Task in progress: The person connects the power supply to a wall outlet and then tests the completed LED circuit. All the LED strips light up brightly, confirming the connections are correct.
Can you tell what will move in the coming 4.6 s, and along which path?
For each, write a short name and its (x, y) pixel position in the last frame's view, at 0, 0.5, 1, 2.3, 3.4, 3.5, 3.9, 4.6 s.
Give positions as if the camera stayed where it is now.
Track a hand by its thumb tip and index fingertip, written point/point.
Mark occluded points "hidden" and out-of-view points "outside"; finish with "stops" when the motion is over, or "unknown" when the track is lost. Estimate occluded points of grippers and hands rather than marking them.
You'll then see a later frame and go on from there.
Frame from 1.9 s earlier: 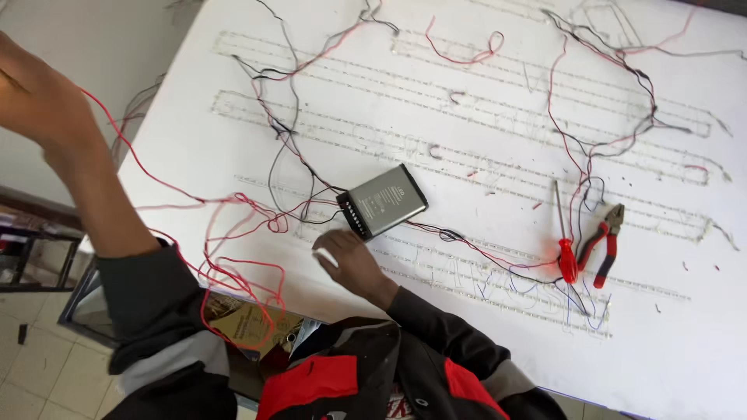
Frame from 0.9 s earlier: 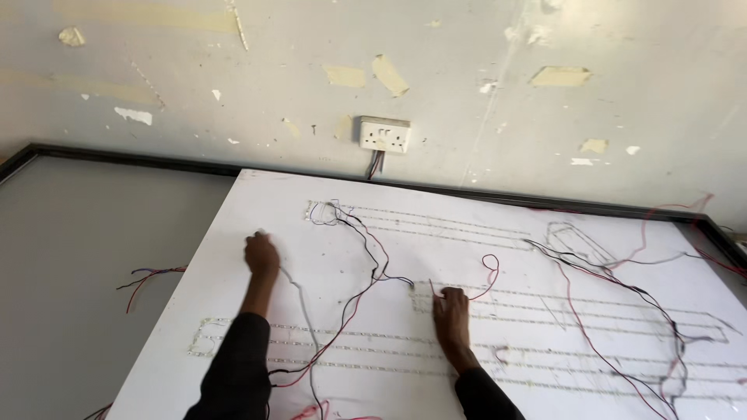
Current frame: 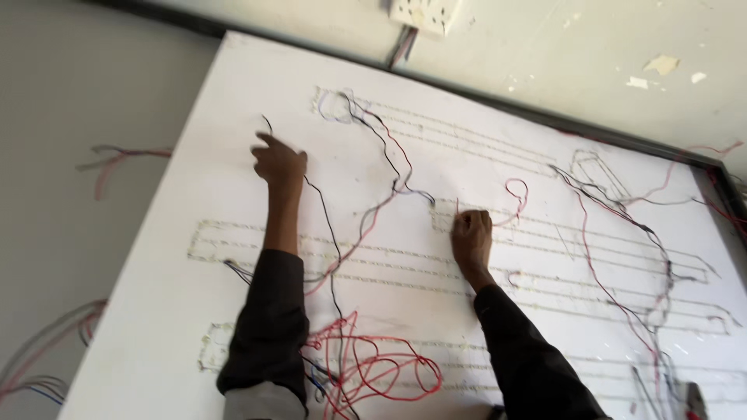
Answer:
long tangled red wire: (371, 367) (368, 355) (363, 361) (366, 346) (340, 324) (337, 308) (388, 236) (409, 258)
black power wire: (333, 239) (331, 226) (330, 227) (333, 222) (306, 228) (310, 213) (375, 147) (397, 153)
short looped red wire: (511, 210) (513, 208) (511, 214) (512, 208) (511, 209) (509, 208) (501, 209) (497, 190)
left hand: (306, 150)/(256, 131) (293, 170)/(299, 182) (294, 153)/(308, 161) (305, 146)/(318, 149) (320, 126)/(329, 125) (327, 108)/(337, 114) (377, 19)/(386, 18) (402, 41)/(406, 27)
right hand: (457, 216)/(462, 221) (458, 219)/(461, 223) (458, 221)/(461, 224) (457, 218)/(460, 222) (457, 219)/(458, 221) (458, 220)/(457, 222) (444, 216)/(446, 217) (449, 221)/(450, 224)

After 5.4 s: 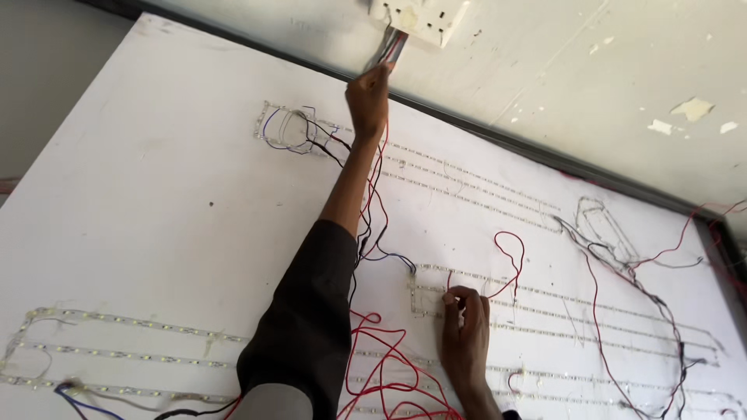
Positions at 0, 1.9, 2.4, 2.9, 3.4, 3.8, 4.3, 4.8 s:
long tangled red wire: (383, 373) (367, 339) (368, 333) (354, 289) (367, 283) (336, 305) (354, 314) (373, 331)
black power wire: (369, 210) (368, 202) (376, 192) (395, 204) stops
short looped red wire: (510, 268) hidden hidden (411, 86) (413, 87) (404, 115) (425, 100) (423, 98)
left hand: (388, 48)/(394, 60) (391, 41)/(392, 59) (381, 22)/(400, 23) (344, 48)/(327, 16) (380, 36)/(371, 21) (367, 28)/(368, 40) (394, 36)/(401, 37) (387, 34)/(396, 32)

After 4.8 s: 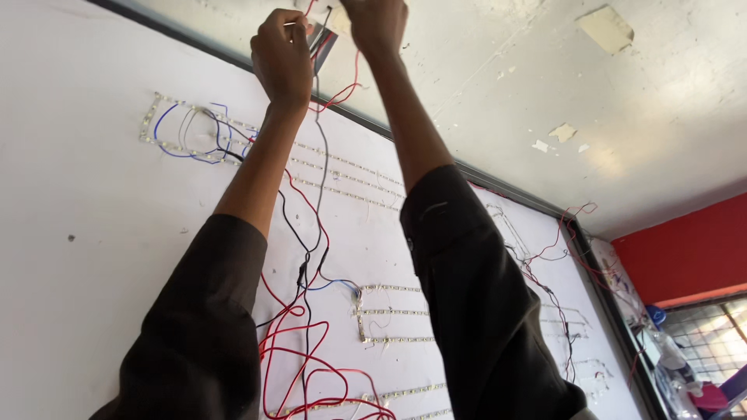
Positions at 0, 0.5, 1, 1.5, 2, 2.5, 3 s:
long tangled red wire: (301, 362) (301, 358) (280, 315) (288, 329) (303, 344) stops
short looped red wire: (345, 93) (342, 91) (340, 88) (346, 85) (353, 81) (346, 75) (337, 53)
left hand: (303, 14)/(313, 14) (305, 6)/(317, 19) (314, 23)/(325, 4) (305, 45)/(328, 3) (303, 45)/outside (308, 30)/outside (307, 49)/outside

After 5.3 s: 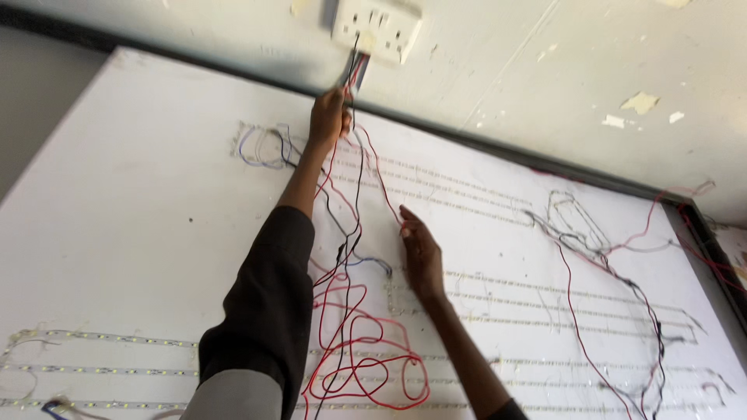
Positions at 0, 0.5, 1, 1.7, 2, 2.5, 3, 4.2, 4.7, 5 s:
long tangled red wire: (356, 356) (372, 349) (360, 311) (347, 265) (346, 257) (339, 258) (321, 260) (359, 268) stops
short looped red wire: (379, 175) (442, 166) (455, 154) (430, 146) (425, 141) (433, 143) (451, 153) (487, 181) outside outside
left hand: (349, 67)/(363, 83) (316, 94)/(318, 97) unknown
right hand: (404, 229)/(398, 225) (422, 219)/(412, 217) (424, 213)/(412, 206) (412, 217)/(401, 214) (411, 210)/(399, 209) (410, 216)/(402, 218) (411, 215)/(406, 218) (489, 210)/(478, 211) (662, 367)/(667, 377) outside

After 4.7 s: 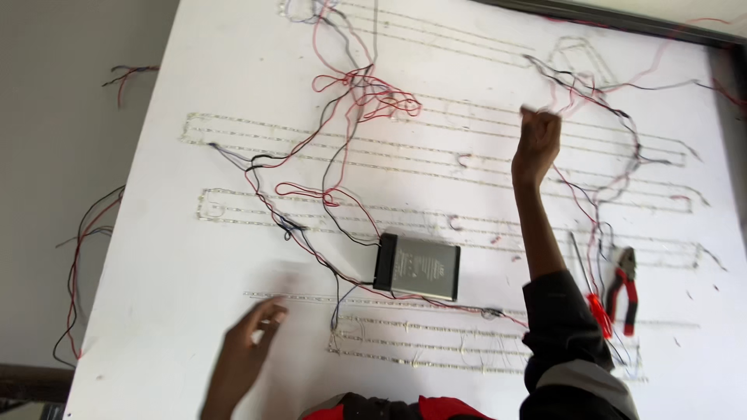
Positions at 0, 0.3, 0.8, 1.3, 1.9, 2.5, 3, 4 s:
grey metal power supply: (418, 267) (418, 267) (415, 265) (417, 261) (426, 255) (447, 242) (450, 225) (424, 189)
short looped red wire: (563, 103) (536, 217) (516, 234) stops
left hand: (284, 315)/(288, 298) (355, 303)/(353, 292) (385, 281)/(374, 270) (388, 297)/(390, 276) (416, 328)/(407, 296) (465, 346)/(465, 312) (472, 328)/(473, 295) (471, 289)/(454, 254)
right hand: (530, 114)/(533, 121) (515, 220)/(525, 210) (440, 293)/(451, 278) (441, 279)/(450, 268) (465, 263)/(465, 252) (479, 230)/(477, 225) (470, 201)/(466, 195) (450, 207)/(447, 202)

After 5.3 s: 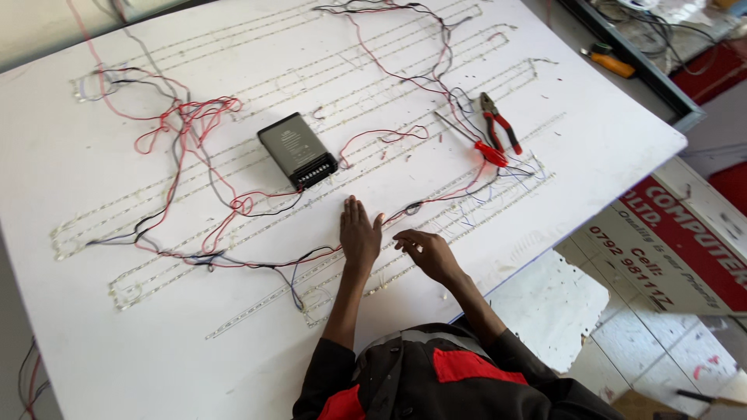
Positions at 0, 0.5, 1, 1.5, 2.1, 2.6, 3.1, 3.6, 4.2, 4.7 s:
red and black lead wires: outside outside outside outside outside outside outside (408, 76) (380, 165) (405, 178)
left hand: (386, 212)/(360, 201) (389, 210)/(362, 201) (390, 211)/(356, 205) (385, 206)/(358, 208) (445, 121)/(431, 126) unknown
right hand: (402, 246)/(395, 242) (431, 240)/(427, 232) (423, 230)/(416, 234) (435, 211)/(424, 229) outside/(501, 1) outside outside (459, 94)/(431, 120) (433, 230)/(429, 227) (432, 282)/(434, 274)

